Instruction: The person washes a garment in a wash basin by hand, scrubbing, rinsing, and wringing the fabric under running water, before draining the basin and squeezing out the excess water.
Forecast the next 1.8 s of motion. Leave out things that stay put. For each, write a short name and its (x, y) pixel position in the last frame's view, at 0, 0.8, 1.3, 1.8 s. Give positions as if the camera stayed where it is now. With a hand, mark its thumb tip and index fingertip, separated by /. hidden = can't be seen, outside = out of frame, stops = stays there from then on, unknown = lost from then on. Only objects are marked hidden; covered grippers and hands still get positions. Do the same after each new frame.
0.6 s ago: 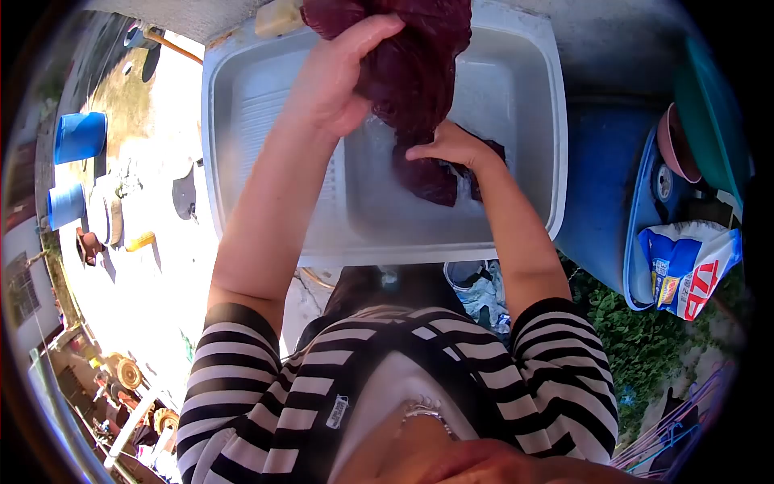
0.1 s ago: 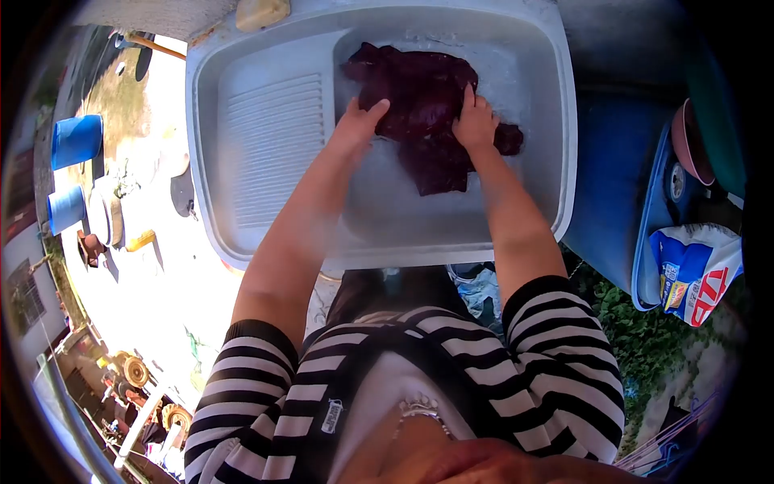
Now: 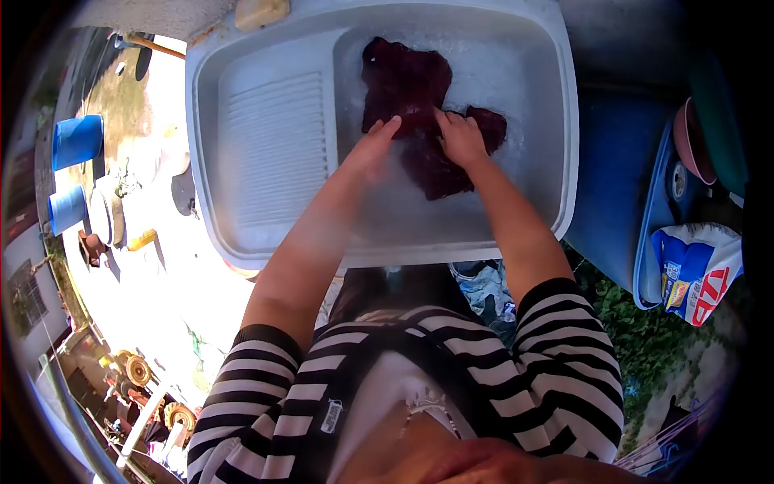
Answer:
dark maroon garment: (418, 111) (413, 131) (426, 134) (364, 164)
left hand: (399, 117)/(379, 126) (372, 139)/(395, 126) (386, 145)/(392, 165) (380, 126)/(410, 128)
right hand: (446, 135)/(440, 103) (381, 130)/(382, 128) (450, 119)/(466, 103) (340, 180)/(336, 161)

